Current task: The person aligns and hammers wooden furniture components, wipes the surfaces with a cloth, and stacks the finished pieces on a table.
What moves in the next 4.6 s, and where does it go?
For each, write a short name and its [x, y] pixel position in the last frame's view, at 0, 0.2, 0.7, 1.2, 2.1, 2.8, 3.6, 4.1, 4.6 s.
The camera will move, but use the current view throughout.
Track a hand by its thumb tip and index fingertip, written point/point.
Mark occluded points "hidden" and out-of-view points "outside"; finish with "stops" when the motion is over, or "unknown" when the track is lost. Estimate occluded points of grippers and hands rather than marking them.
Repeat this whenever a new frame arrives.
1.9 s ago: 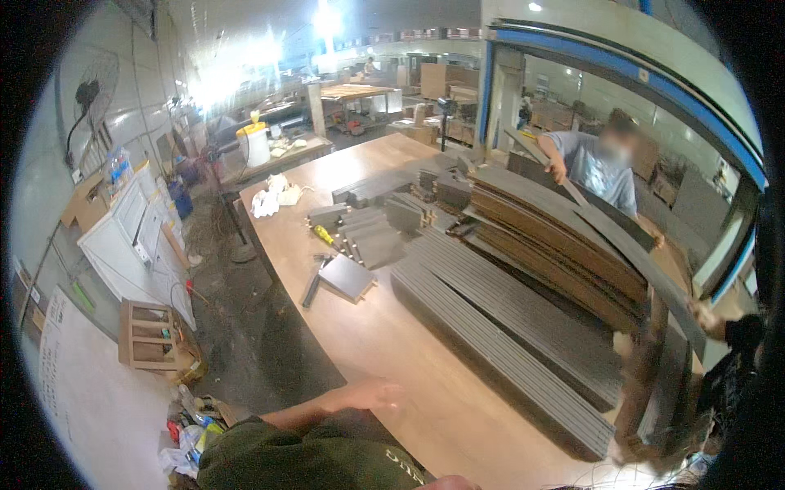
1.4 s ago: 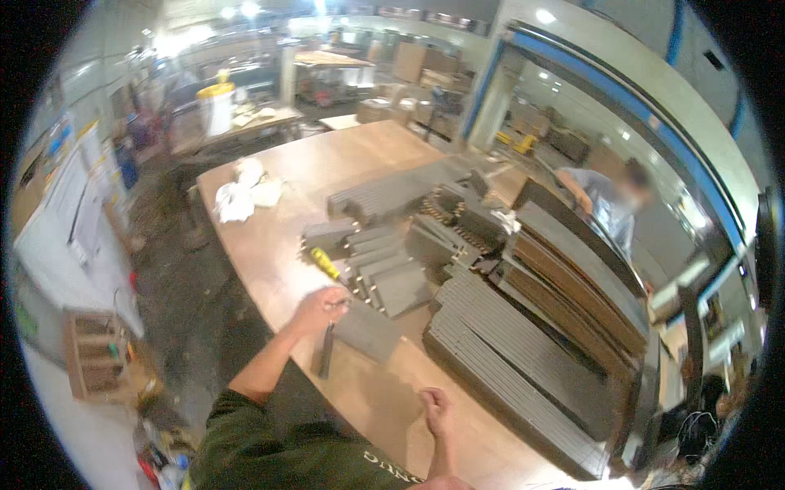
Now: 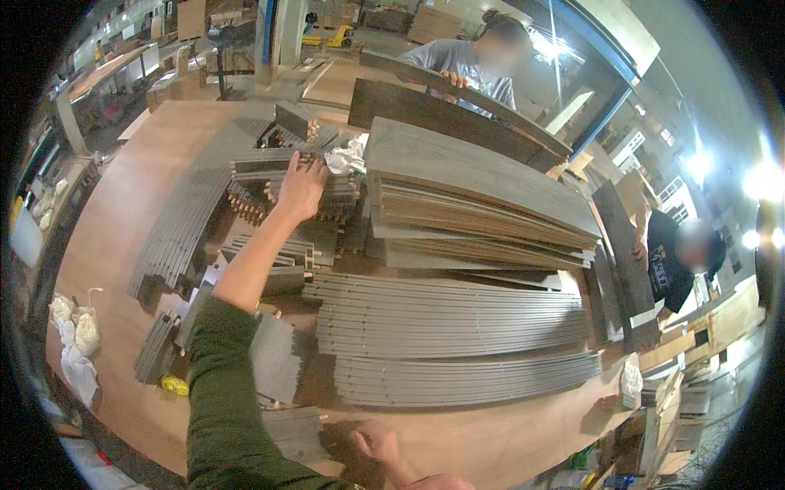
small bunch of grey doweled panels: [302, 164] [336, 257] [460, 440] [426, 443] [487, 453] [587, 425] [622, 398] [620, 383] [620, 383]
small bunch of grey doweled panels: [261, 171] [261, 171] [261, 171] [275, 166] [419, 417] [600, 388] [594, 392] stops
left hand: [308, 195]/[320, 168] [316, 283]/[331, 246] [259, 224]/[250, 215] [260, 171]/[264, 151] [358, 424]/[398, 391] [596, 401]/[594, 376] [486, 454]/[494, 435] [291, 302]/[284, 278] [257, 211]/[245, 172]
right hand: [350, 433]/[356, 430] [349, 433]/[359, 419] [446, 429]/[468, 410] [447, 437]/[469, 420] [459, 452]/[475, 443] [596, 426]/[593, 428] [569, 403]/[585, 398] [451, 430]/[463, 418] [387, 431]/[408, 411]

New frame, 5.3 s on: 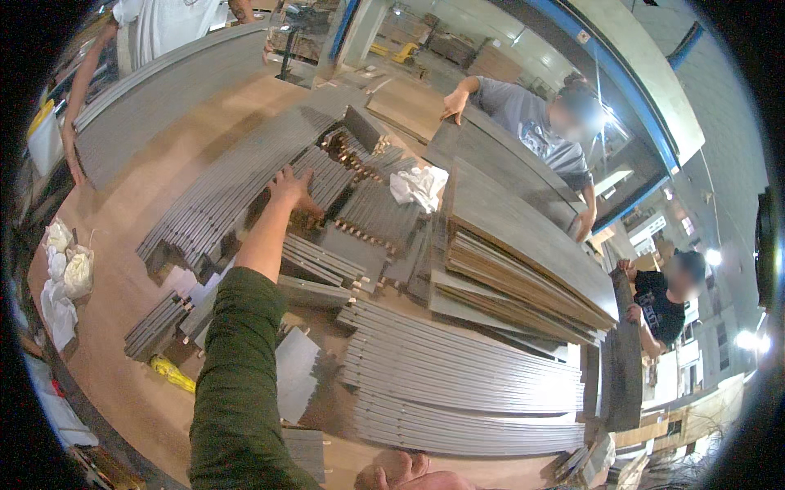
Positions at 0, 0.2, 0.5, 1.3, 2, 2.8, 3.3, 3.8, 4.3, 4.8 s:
thick stack of grey doweled panels: [313, 181] [318, 185] [307, 192] [306, 192] [297, 201] [291, 210] [294, 218] [275, 213] [273, 217] [289, 205]
left hand: [320, 215]/[307, 168] [314, 219]/[303, 175] [309, 223]/[289, 175] [300, 223]/[298, 172] [306, 227]/[290, 180] [289, 236]/[285, 184] [286, 234]/[280, 191] [262, 247]/[274, 199] [276, 256]/[286, 203] [292, 227]/[286, 183]

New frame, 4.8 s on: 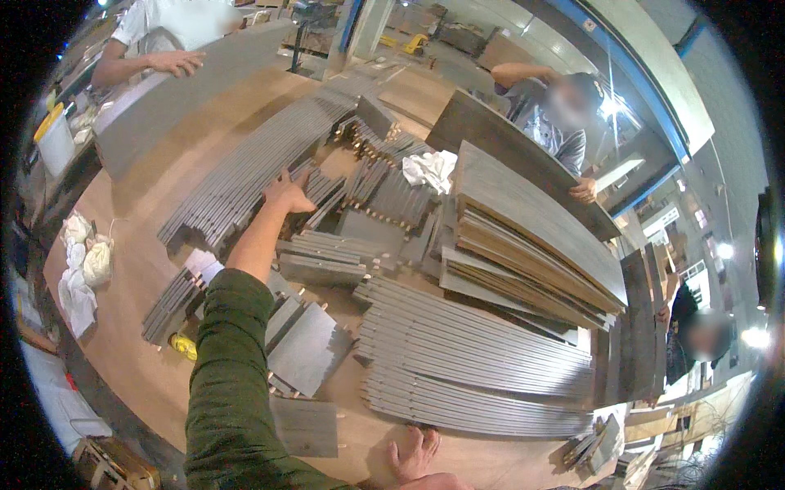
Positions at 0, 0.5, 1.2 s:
thick stack of grey doweled panels: [308, 189] [330, 171] [550, 489]
left hand: [310, 211]/[304, 169] [303, 196]/[328, 132] outside/[569, 476]
right hand: [387, 445]/[412, 430] [383, 439]/[407, 424] [470, 473]/[476, 466]

